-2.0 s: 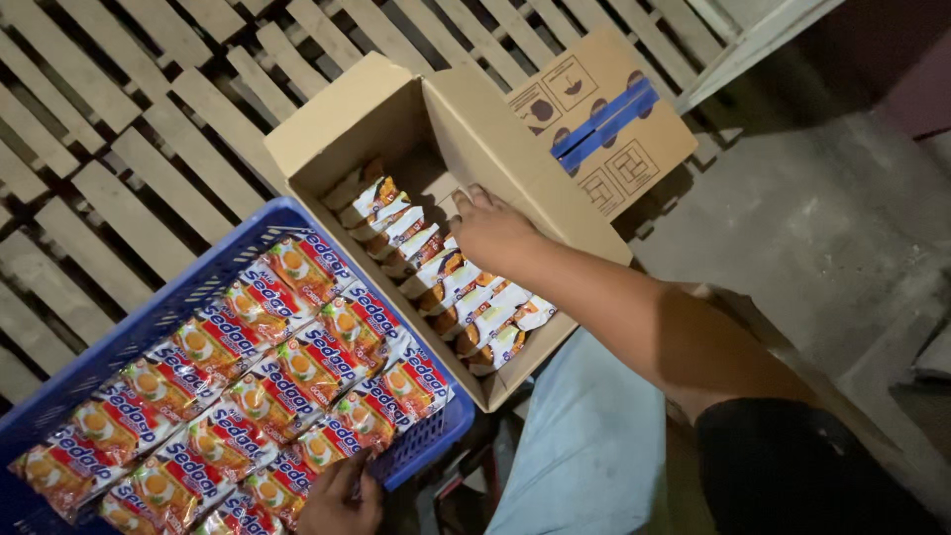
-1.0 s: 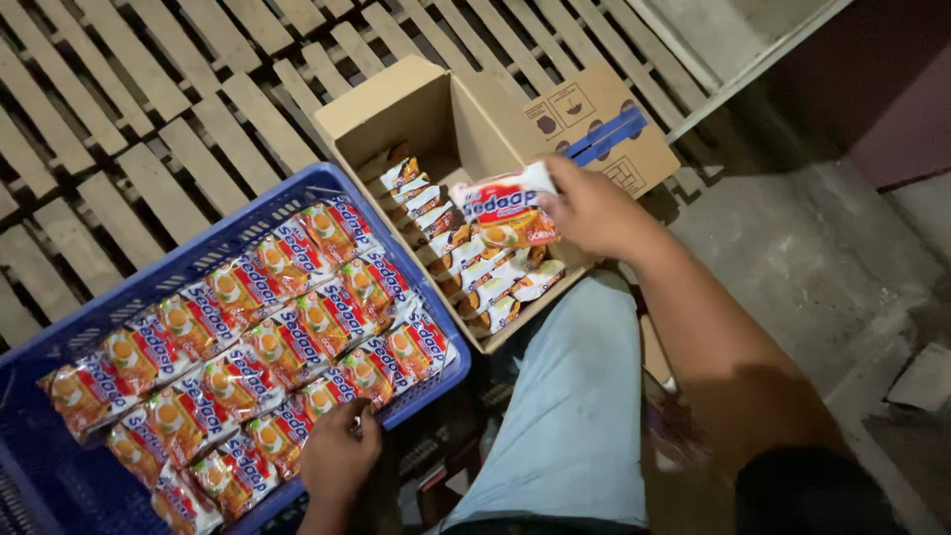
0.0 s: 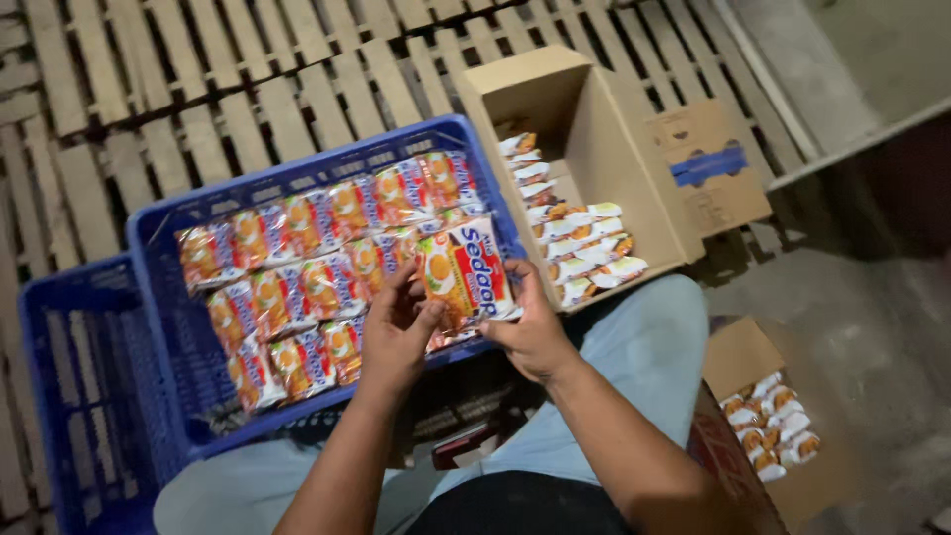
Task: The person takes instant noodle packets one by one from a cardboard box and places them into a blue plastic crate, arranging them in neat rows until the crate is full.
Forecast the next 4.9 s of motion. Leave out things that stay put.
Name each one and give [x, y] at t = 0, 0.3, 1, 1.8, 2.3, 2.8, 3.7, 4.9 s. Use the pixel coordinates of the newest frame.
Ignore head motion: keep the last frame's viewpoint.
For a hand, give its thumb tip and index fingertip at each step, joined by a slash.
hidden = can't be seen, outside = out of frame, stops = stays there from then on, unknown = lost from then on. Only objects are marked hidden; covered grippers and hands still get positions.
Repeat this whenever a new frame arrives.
Sedaap instant noodle packet: [467, 272] [334, 312] [229, 307] [224, 310] stops
Sedaap instant noodle packet: [597, 213] [597, 213] [597, 213] [597, 213] [597, 213] [597, 213] [593, 226] [511, 299]
left hand: [445, 305]/[418, 262] [316, 331]/[291, 311] [197, 316]/[200, 304] [231, 341]/[226, 294] [405, 333]/[404, 317] [447, 329]/[439, 329] [444, 327]/[437, 339] [483, 335]/[472, 303]
right hand: [479, 327]/[506, 271] [494, 307]/[493, 264] [511, 297]/[543, 243] [511, 297]/[545, 241] [513, 303]/[542, 249] [561, 277]/[559, 246] [608, 218]/[590, 224] [550, 339]/[548, 287]

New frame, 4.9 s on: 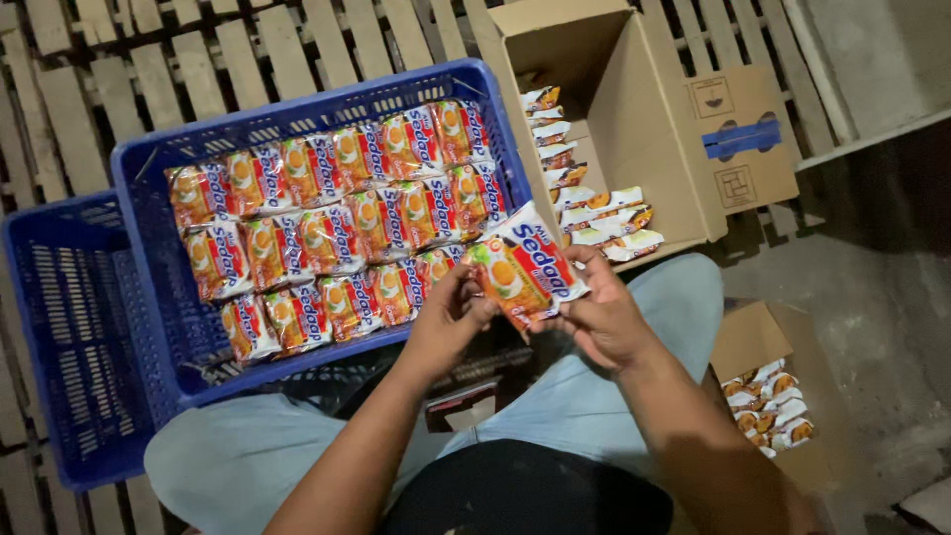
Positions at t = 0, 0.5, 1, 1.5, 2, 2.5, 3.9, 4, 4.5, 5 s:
Sedaap instant noodle packet: [525, 269] [417, 265] [495, 266] stops
Sedaap instant noodle packet: [618, 199] [618, 199] [618, 199] [618, 199] [620, 206] [621, 213] [663, 202] [632, 217] [524, 228] [393, 259]
left hand: [493, 304]/[482, 270] [392, 268]/[379, 257] [475, 265]/[465, 258] [476, 271]/[469, 274] [427, 307]/[413, 304] [402, 315]/[402, 312] [500, 279]/[501, 251] [550, 297]/[535, 239] [518, 246]/[500, 220] [363, 261]/[356, 245]
right hand: [562, 313]/[564, 258] [557, 243]/[573, 200] [549, 243]/[589, 188] [546, 244]/[585, 187] [624, 198]/[615, 179] [658, 201]/[641, 207] [676, 244]/[679, 194] [643, 256]/[642, 209] [542, 296]/[552, 253] [535, 233]/[560, 195]

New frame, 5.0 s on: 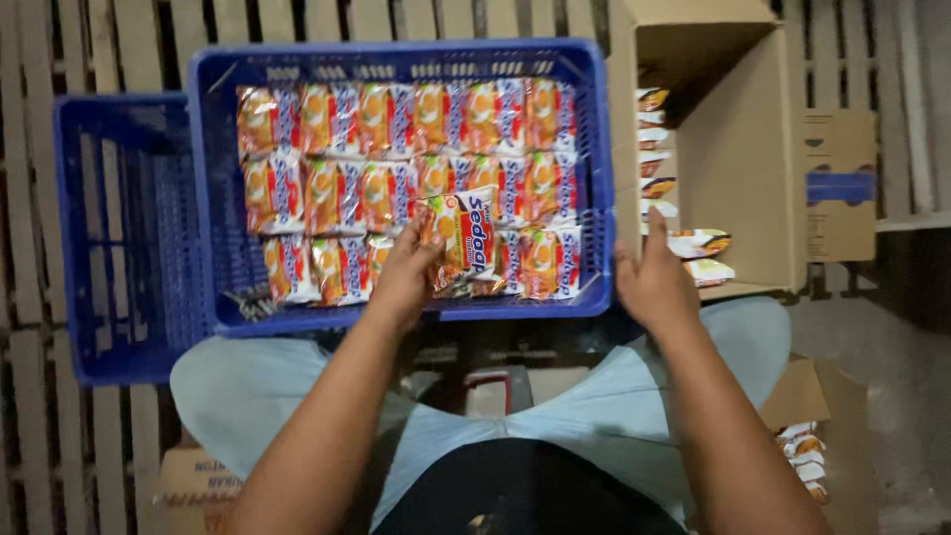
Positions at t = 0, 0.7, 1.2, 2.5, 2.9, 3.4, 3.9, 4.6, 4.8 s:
Sedaap instant noodle packet: [461, 238] [501, 275] stops
Sedaap instant noodle packet: [698, 242] [698, 242] [698, 242] [698, 242] [669, 255] [741, 234] [836, 273] [554, 282] [459, 256]
left hand: [434, 235]/[425, 214] [484, 278]/[473, 266] [482, 266]/[458, 263] [450, 282]/[441, 288] [450, 282]/[440, 282] [462, 280]/[450, 285] [466, 283]/[460, 289] [535, 310]/[518, 250] [445, 269]/[432, 238]
right hand: [620, 246]/[652, 212] [629, 246]/[659, 206] [627, 249]/[659, 206] [741, 221]/[726, 205] [690, 257]/[670, 245] [775, 263]/[760, 241] [852, 340]/[875, 253] [547, 342]/[575, 289] [558, 293]/[593, 238]

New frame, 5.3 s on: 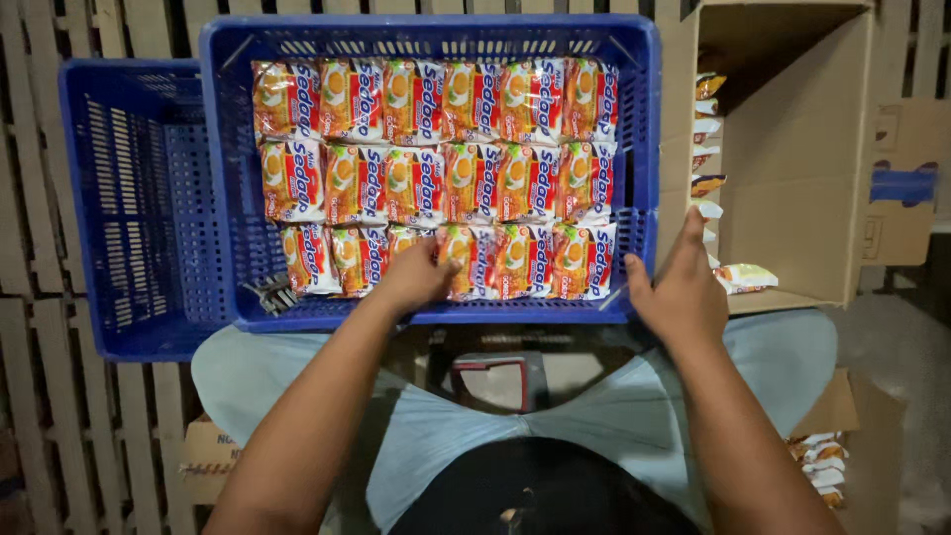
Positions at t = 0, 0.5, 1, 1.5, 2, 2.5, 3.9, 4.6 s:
Sedaap instant noodle packet: [746, 278] [746, 278] [746, 278] [746, 278] [720, 281] [750, 284] [525, 272] [408, 257]
left hand: [460, 270]/[449, 260] [458, 258]/[436, 245] [465, 266]/[432, 257] [452, 259]/[432, 281] [433, 253]/[419, 279] [436, 256]/[422, 273] [503, 277]/[485, 227] [388, 255]/[377, 224]
right hand: [631, 262]/[697, 209] [631, 263]/[695, 208] [642, 280]/[697, 208] [939, 255]/[935, 235] [754, 296]/[743, 300] [758, 304]/[768, 290] [584, 323]/[617, 256] [643, 265]/[684, 230]

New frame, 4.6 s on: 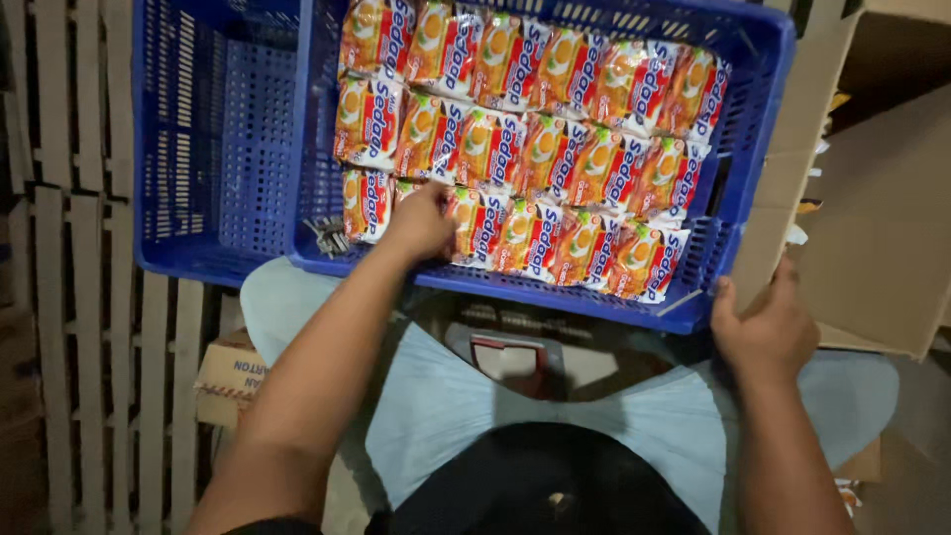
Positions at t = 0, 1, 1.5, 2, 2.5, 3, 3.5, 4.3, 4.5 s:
Sedaap instant noodle packet: [826, 103] [826, 103] [826, 103] [822, 97] [896, 69] outside [699, 293] [431, 210] [416, 220]
left hand: [455, 222]/[447, 188] [616, 292]/[610, 270] [626, 288]/[601, 289] [591, 287]/[576, 286] [597, 286]/[579, 284] [621, 293]/[596, 292] [643, 316]/[661, 235] [420, 186]/[412, 158] [415, 190]/[406, 176]
right hand: [725, 282]/[777, 255] [704, 287]/[778, 258] [899, 222]/[892, 192] [880, 75]/[854, 93] [945, 81]/[931, 77] outside [731, 314]/[692, 304] [734, 289]/[777, 275] [725, 286]/[769, 276]

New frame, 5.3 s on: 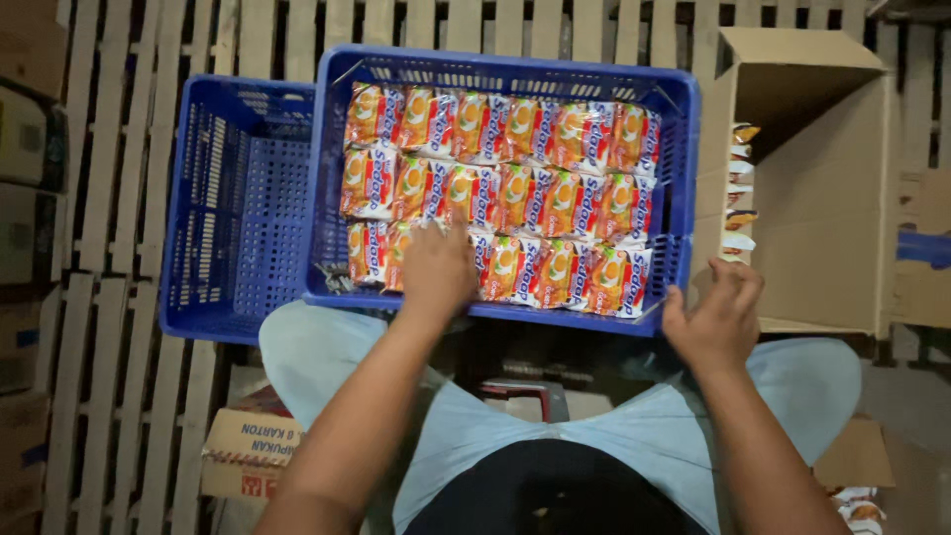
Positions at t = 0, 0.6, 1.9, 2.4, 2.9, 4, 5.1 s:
Sedaap instant noodle packet: [744, 134] [744, 134] [718, 139] [840, 155] [755, 272] [582, 219] [373, 246]
left hand: [466, 250]/[457, 203] [579, 299]/[574, 287] [572, 290]/[571, 295] [576, 291]/[570, 295] [593, 292]/[595, 282] [557, 210]/[547, 209] [350, 222]/[346, 209]
right hand: [674, 293]/[711, 265] [703, 289]/[724, 260] [729, 133]/[732, 133] [882, 189]/[869, 200] [770, 298]/[735, 282] [706, 299]/[701, 294] [684, 279]/[729, 250]

